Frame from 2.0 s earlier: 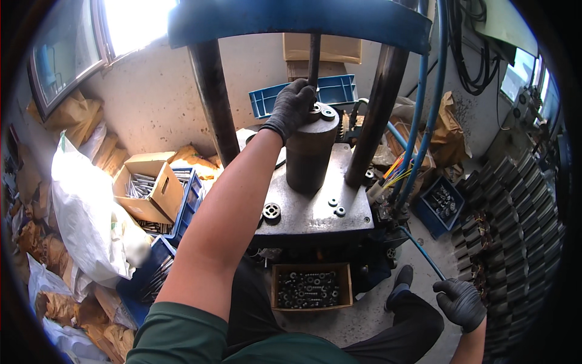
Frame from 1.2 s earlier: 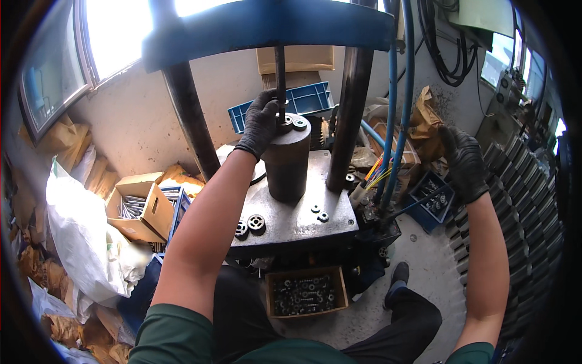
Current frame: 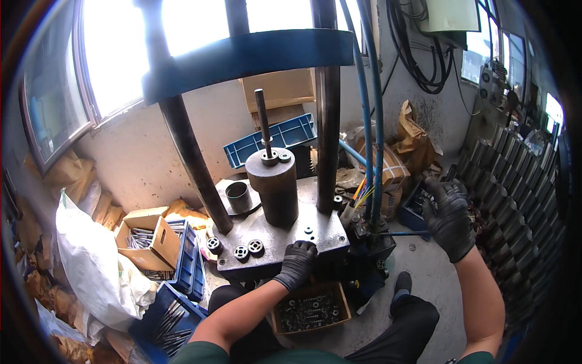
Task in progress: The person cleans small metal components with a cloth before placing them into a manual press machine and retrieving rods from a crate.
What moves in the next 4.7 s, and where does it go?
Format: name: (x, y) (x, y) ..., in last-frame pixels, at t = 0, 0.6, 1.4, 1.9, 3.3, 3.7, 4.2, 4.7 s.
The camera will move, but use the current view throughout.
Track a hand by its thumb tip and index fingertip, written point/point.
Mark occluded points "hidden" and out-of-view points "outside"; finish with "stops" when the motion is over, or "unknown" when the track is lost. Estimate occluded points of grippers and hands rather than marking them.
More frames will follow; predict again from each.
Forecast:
blue press lever with ball knob: (414, 234) (414, 234) (414, 234) (414, 234) (404, 261) (403, 259) (403, 217) (403, 264)
steel pressing tube: (262, 114) (262, 114) (259, 115) (230, 120) (274, 97) stops
steel shaft with rotor: (269, 156) (269, 156) (272, 150) (274, 147) (286, 143) stops
small metal ring: (312, 240) (296, 197) hidden hidden hidden hidden hidden hidden
left hand: (313, 258)/(314, 250) (300, 194)/(305, 181) (278, 137)/(274, 138) (263, 128)/(266, 132) (288, 119)/(283, 120) stops
right hand: (430, 204)/(429, 183) (301, 211)/(302, 199) (284, 160)/(288, 152) (282, 161)/(286, 147) (417, 303)/(418, 297) (422, 292)/(419, 283) (429, 162)/(434, 145) (416, 312)/(415, 305)

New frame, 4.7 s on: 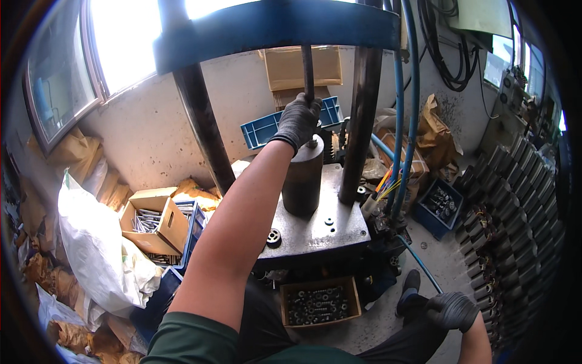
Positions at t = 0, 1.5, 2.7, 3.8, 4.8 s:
blue press lever with ball knob: (423, 266) (425, 261) (438, 255) stops
steel pressing tube: (308, 73) (307, 75) (308, 94) (320, 232) (321, 229)
steel shaft with rotor: (315, 127) (315, 129) hidden (322, 293) (453, 330)
left hand: (318, 100)/(310, 101) (316, 102)/(309, 103) (314, 122)/(313, 116) (325, 259)/(331, 276) (324, 304)/(333, 301)
right hand: (429, 315)/(428, 307) (434, 301)/(433, 294) (450, 159)/(454, 158) (351, 289)/(347, 284) (459, 336)/(451, 333)

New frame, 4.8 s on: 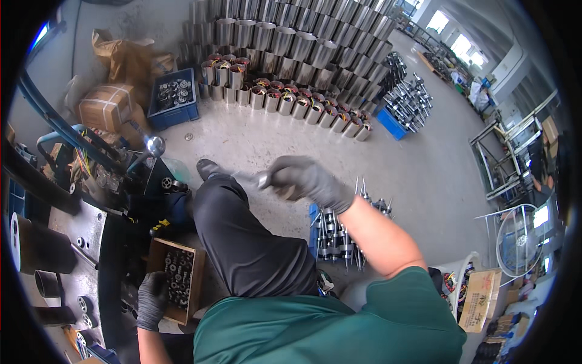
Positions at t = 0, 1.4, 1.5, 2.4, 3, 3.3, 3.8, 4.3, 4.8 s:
left hand: (165, 285)/(165, 276) (158, 271)/(149, 263) (149, 276)/(141, 271) outside outside outside outside outside outside
right hand: (277, 176)/(266, 183) (175, 190)/(200, 180) (158, 197)/(179, 189) (192, 177)/(175, 180) (176, 167)/(181, 163) (171, 180)/(178, 178) (174, 180)/(176, 179) (161, 173)/(156, 176) (172, 183)/(169, 186)

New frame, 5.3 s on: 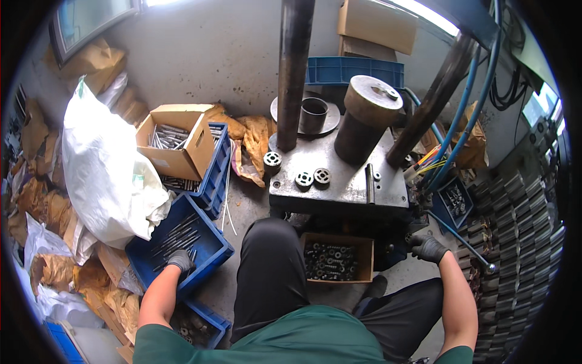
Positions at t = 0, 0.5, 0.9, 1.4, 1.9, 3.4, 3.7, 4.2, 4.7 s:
round slotted metal rotor: (304, 180) (304, 180) (304, 180) (298, 180) (302, 177) (321, 197) (321, 192) (322, 191) (375, 211)
dark blue cloth: hidden hidden hidden hidden hidden (392, 250) (389, 246) (406, 229) (409, 237)
left hand: (195, 265)/(185, 260) (193, 243)/(188, 237) (294, 188)/(282, 163) (296, 191)/(284, 175) (309, 189)/(292, 169) (313, 198)/(313, 189) (313, 193)/(311, 185) (314, 193)/(311, 183) (369, 217)/(366, 206)
right hand: (413, 250)/(409, 248) (378, 214)/(375, 209) (355, 222)/(354, 217) (365, 236)/(364, 229) (361, 243)/(359, 236) (401, 238)/(402, 237) (395, 230)/(398, 226) (418, 218)/(413, 213) (433, 227)/(425, 216)

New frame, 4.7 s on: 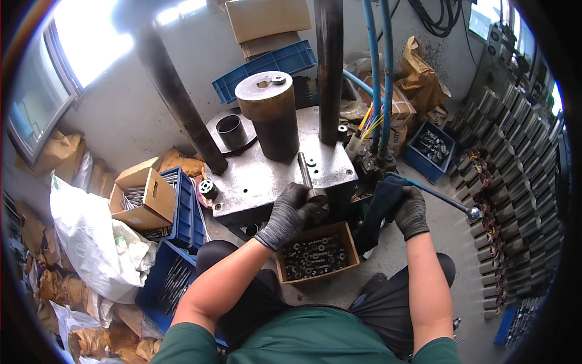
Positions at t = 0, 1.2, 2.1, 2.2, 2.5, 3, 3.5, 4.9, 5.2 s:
round slotted metal rotor: (316, 197) (262, 196) (336, 205) (342, 209) (344, 210) (348, 212) (352, 214) (345, 217) (347, 220)
dark blue cloth: (381, 207) (373, 201) (367, 212) (368, 212) (356, 201) (349, 204) (349, 199) (336, 199) (354, 196)
left hand: (318, 204)/(312, 195) (267, 199)/(254, 196) (341, 211)/(334, 204) (346, 213)/(338, 207) (355, 213)/(346, 207) (350, 219)/(345, 207) (348, 222)/(345, 206) (347, 217)/(356, 215) (348, 230)/(352, 215)
right hand: (404, 187)/(393, 178) (390, 185)/(382, 176) (388, 207)/(374, 198) (391, 204)/(376, 194) (362, 202)/(360, 191) (356, 202)/(349, 196) (363, 202)/(346, 201) (351, 201)/(341, 194) (363, 188)/(353, 184)

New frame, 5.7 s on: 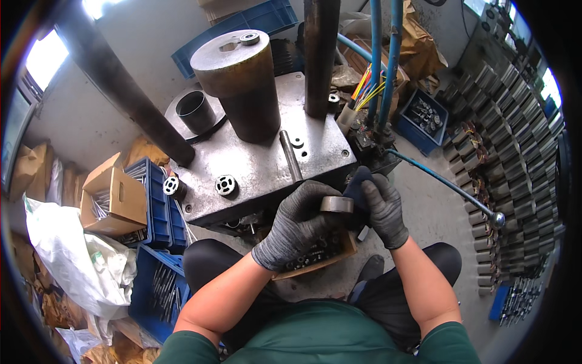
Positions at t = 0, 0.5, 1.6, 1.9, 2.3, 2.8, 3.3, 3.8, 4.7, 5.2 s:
round slotted metal rotor: (337, 205) (338, 204) (342, 205) (342, 203) (343, 200) (359, 231) (376, 264) (348, 214) (343, 206) (272, 171)
dark blue cloth: (358, 193) (349, 188) (367, 194) (341, 194) (364, 190) (331, 209) (359, 186) (367, 177) hidden hidden
left hand: (341, 219)/(337, 196) (341, 218)/(340, 201) (342, 214)/(336, 193) (340, 212)/(339, 191) (340, 213)/(340, 197) (335, 206)/(350, 203) (372, 275)/(379, 254) (350, 223)/(346, 207) (342, 219)/(340, 200) (274, 177)/(263, 155)
right hand: (366, 183)/(358, 182) (359, 197)/(345, 186) (385, 184)/(366, 169) (339, 209)/(335, 191) (370, 196)/(360, 178) (334, 218)/(337, 188) (360, 183)/(359, 171) (371, 183)/(375, 165) (358, 194)/(354, 187) (355, 205)/(368, 198)

